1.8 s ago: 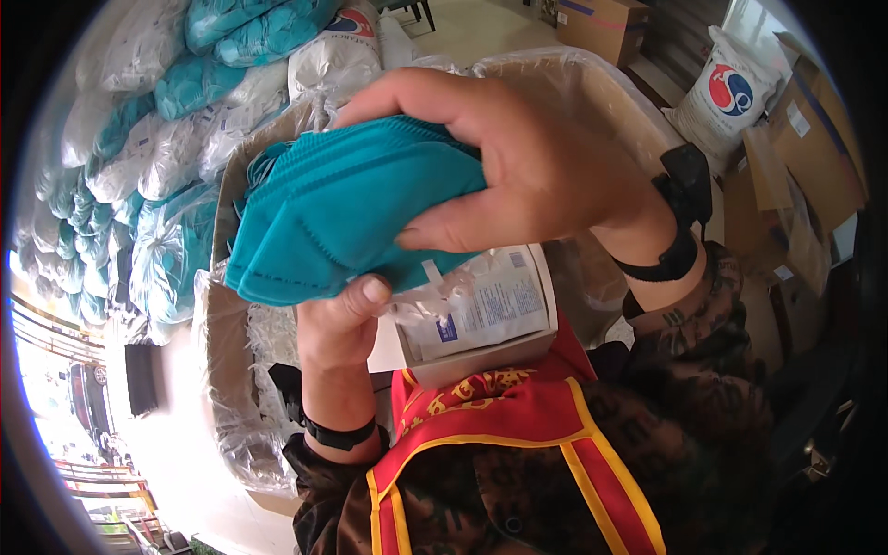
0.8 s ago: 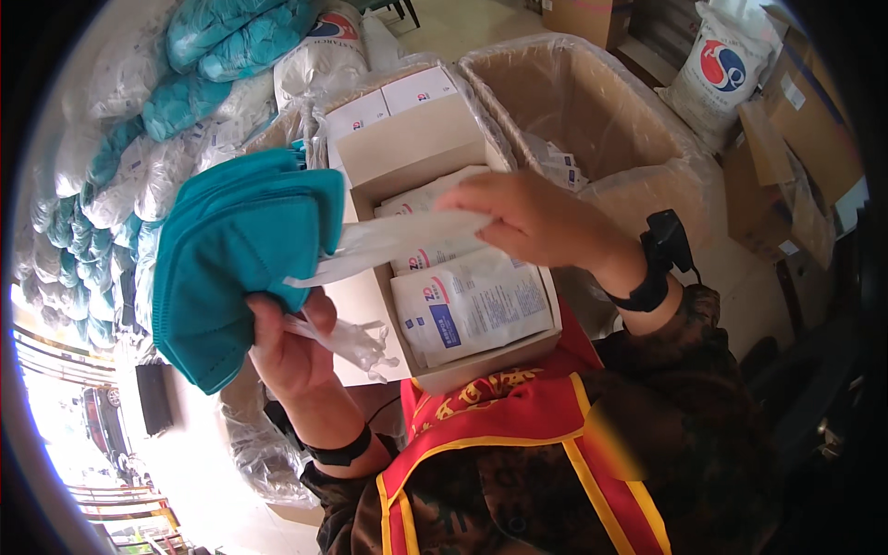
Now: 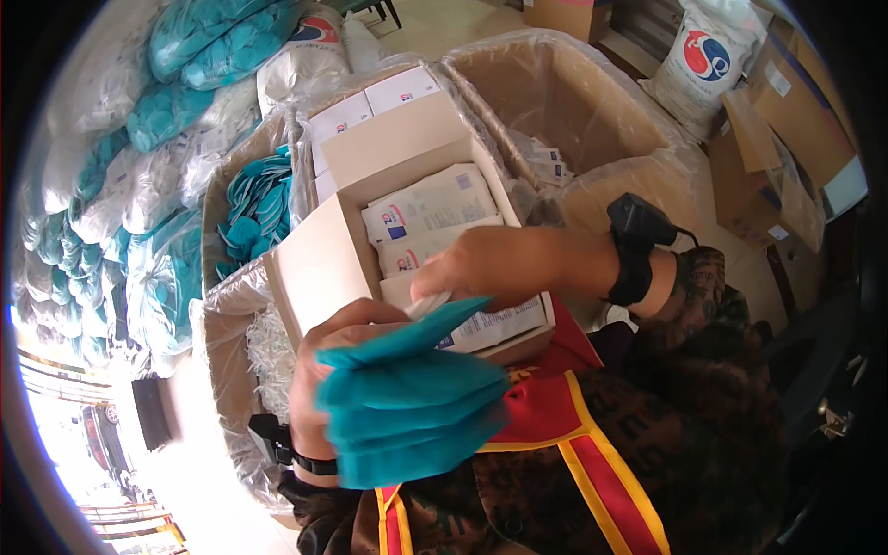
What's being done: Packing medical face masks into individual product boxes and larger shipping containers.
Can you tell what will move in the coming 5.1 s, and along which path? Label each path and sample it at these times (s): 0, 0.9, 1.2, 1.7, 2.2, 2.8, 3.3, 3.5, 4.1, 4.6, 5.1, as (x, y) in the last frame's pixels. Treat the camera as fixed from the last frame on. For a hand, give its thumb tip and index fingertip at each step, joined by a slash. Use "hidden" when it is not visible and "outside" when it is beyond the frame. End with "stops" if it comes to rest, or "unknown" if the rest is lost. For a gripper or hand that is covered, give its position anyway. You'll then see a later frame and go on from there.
stack of teal face masks with white straps: (412, 402) (463, 381) (463, 374) (474, 379) (472, 379) (470, 381) (472, 380) (475, 383) (479, 387) (469, 377) (456, 374)
left hand: (406, 383)/(416, 333) (412, 368)/(426, 343) (411, 380)/(427, 339) (418, 375)/(433, 325) (414, 379)/(430, 333) (415, 393)/(428, 328) (415, 376)/(425, 333) (420, 377)/(429, 333) (423, 376)/(434, 338) (413, 379)/(427, 326) (402, 385)/(413, 334)
right hand: (449, 313)/(428, 302) (457, 308)/(444, 299) (470, 309)/(467, 296) (486, 322)/(483, 310) (494, 332)/(505, 312) (469, 330)/(460, 328) (478, 336)/(460, 338) (472, 340)/(463, 343) (482, 348)/(472, 342) (482, 331)/(482, 316) (494, 342)/(508, 320)

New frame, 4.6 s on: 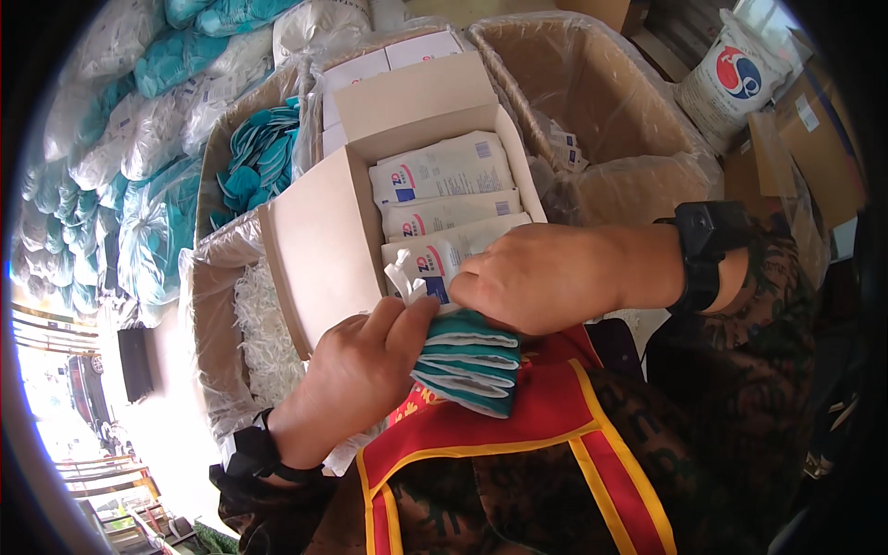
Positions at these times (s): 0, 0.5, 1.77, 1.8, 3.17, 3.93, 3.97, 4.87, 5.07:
stack of teal face masks with white straps: (466, 361) (452, 356) (293, 335) (316, 336) (426, 379) (426, 374) (425, 374) (435, 358) (368, 336)
left hand: (406, 356)/(428, 302) (393, 362)/(411, 308) (266, 347)/(251, 320) (279, 348)/(263, 318) (399, 380)/(401, 338) (391, 377)/(395, 346) (389, 380)/(391, 349) (388, 355)/(400, 319) (308, 343)/(303, 309)
right hand: (485, 313)/(487, 296) (498, 326)/(514, 304) (712, 242)/(709, 262) (691, 235)/(689, 257) (501, 362)/(515, 355) (541, 371)/(565, 365) (555, 373)/(576, 368) (523, 363)/(537, 355) (617, 363)/(630, 352)

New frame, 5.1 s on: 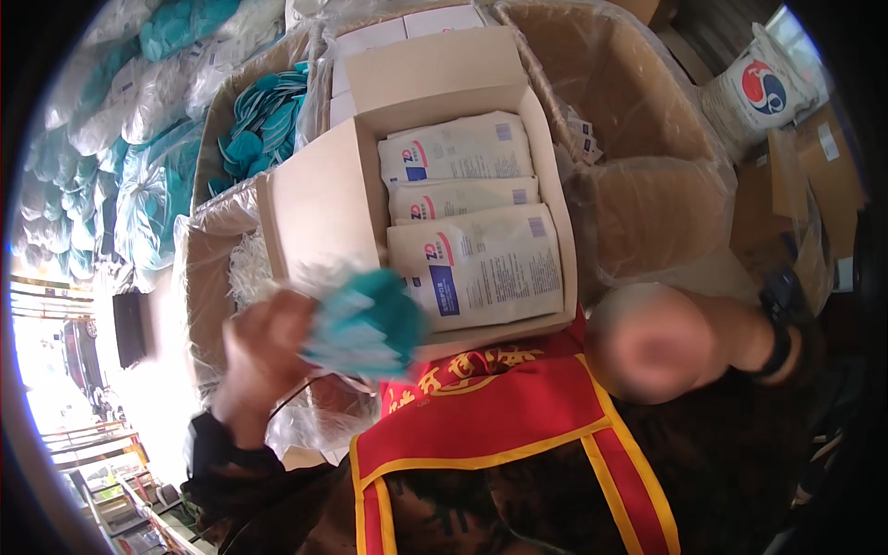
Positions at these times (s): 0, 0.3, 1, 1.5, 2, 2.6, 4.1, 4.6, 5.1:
stack of teal face masks with white straps: (366, 326) (395, 342) (449, 384) (419, 379) (349, 349) (386, 381) (354, 326) (185, 253) (143, 216)
left hand: (302, 330)/(298, 296) (345, 344)/(353, 314) (382, 358)/(418, 342) (374, 370)/(374, 336) (300, 347)/(290, 320) (335, 366)/(328, 366) (323, 332)/(301, 289) (184, 277)/(165, 259) (158, 281)/(197, 198)
right hand: (629, 387)/(642, 374) (647, 215)/(646, 248) (455, 312)/(450, 301) (508, 390)/(530, 364) (656, 382)/(671, 370) (461, 257)/(476, 268) (551, 359)/(569, 358) (707, 256)/(708, 267) (457, 193)/(454, 246)

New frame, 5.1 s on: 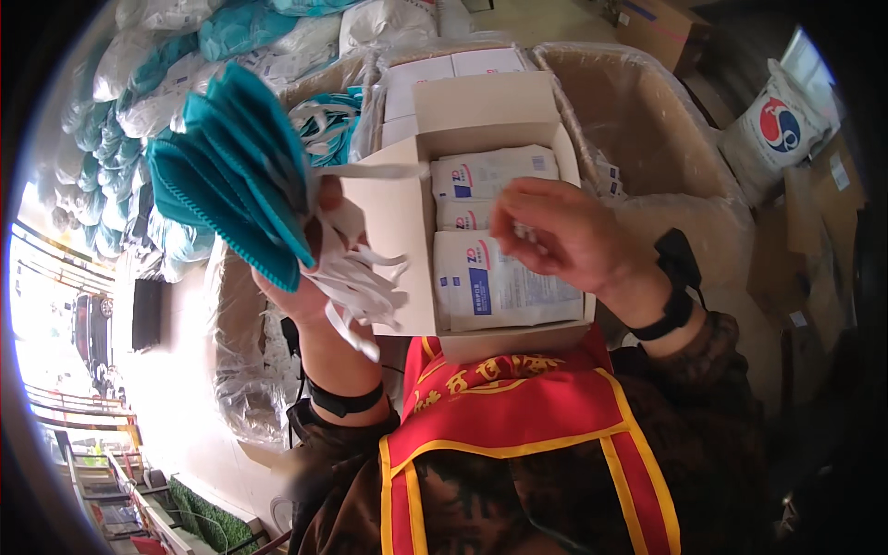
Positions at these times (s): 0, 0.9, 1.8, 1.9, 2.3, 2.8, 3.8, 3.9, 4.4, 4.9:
stack of teal face masks with white straps: (233, 169) (278, 160) (279, 168) (272, 171) (273, 175) (276, 160) (284, 153) (288, 150) (308, 155) (312, 156)
left hand: (233, 229)/(287, 167) (280, 204)/(316, 158) (279, 217)/(309, 173) (276, 220)/(302, 180) (291, 222)/(320, 184) (287, 204)/(325, 154) (274, 201)/(320, 151) (281, 200)/(316, 153) (278, 205)/(329, 159) (284, 205)/(331, 161)
right hand: (509, 192)/(502, 236) (455, 312)/(447, 333) (470, 248)/(442, 302) (473, 248)/(444, 282) (473, 253)/(464, 271) (452, 339)/(455, 339) (446, 318)/(434, 322) (453, 303)/(441, 309) (437, 338)/(418, 316) (433, 310)/(422, 321)

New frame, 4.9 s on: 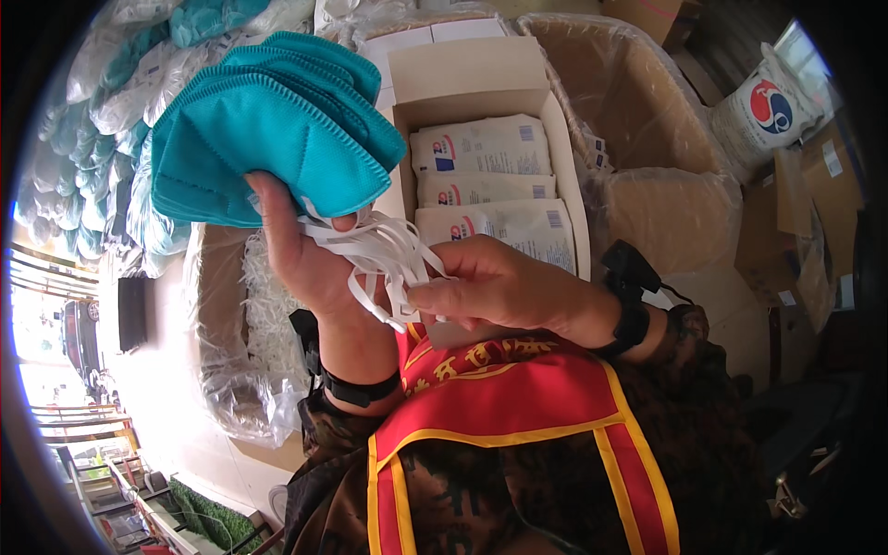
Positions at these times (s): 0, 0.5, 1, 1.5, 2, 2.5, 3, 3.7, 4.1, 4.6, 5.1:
stack of teal face masks with white straps: (273, 132) (253, 131) (273, 118) (436, 304) (462, 419) (447, 419) (460, 412) (319, 343) (406, 346) (441, 364) (403, 329)
left hand: (245, 190)/(295, 137) (244, 187)/(286, 134) (264, 187)/(310, 144) (383, 327)/(376, 221) (394, 423)/(394, 391) (381, 442)/(379, 413) (398, 430)/(400, 390) (300, 353)/(291, 332) (376, 340)/(367, 308) (400, 355)/(405, 325) (366, 349)/(360, 307)
right hand: (417, 298)/(405, 310) (455, 310)/(447, 329) (441, 316)/(441, 338) (517, 262)/(528, 286) (609, 398)/(627, 371) (653, 425)/(661, 403) (625, 401)/(637, 381) (711, 298)/(712, 314) (557, 235)/(565, 274) (461, 308)/(447, 287) (595, 355)/(610, 335)

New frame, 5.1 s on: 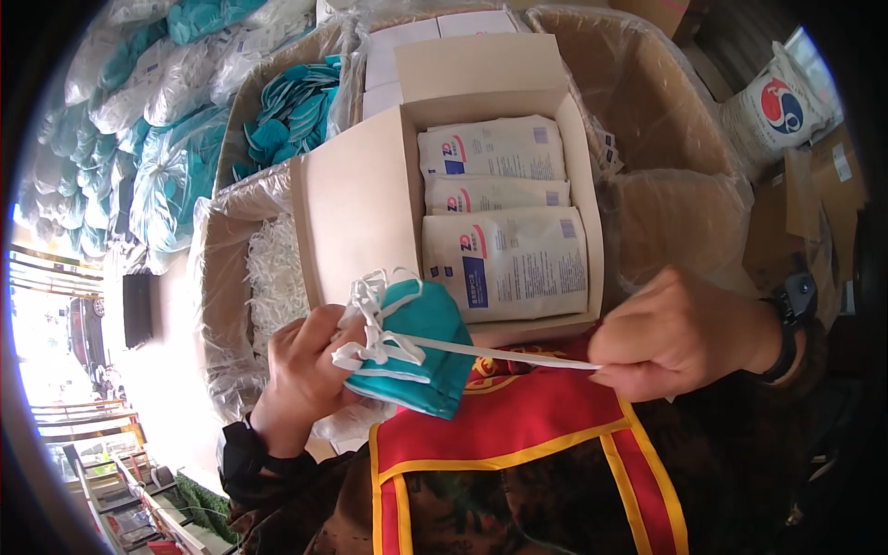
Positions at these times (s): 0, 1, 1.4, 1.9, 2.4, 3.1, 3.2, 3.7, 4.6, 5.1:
stack of teal face masks with white straps: (412, 350) (176, 255) (241, 183) (219, 194) (254, 190) (302, 261) (304, 259) (287, 250) (420, 347) (376, 332)
left hand: (373, 363)/(367, 323) (201, 312)/(207, 229) (249, 226)/(274, 184) (245, 241)/(269, 194) (263, 253)/(300, 195) (281, 295)/(299, 228) (294, 305)/(310, 236) (295, 297)/(311, 223) (393, 332)/(392, 249) (328, 334)/(326, 296)
right hand: (607, 381)/(623, 360) (541, 223)/(533, 260) (429, 261)/(422, 264) (468, 265)/(475, 286) (442, 255)/(439, 270) (432, 298)/(414, 343) (424, 287)/(409, 336) (417, 311)/(407, 336) (493, 285)/(515, 304) (635, 360)/(646, 354)

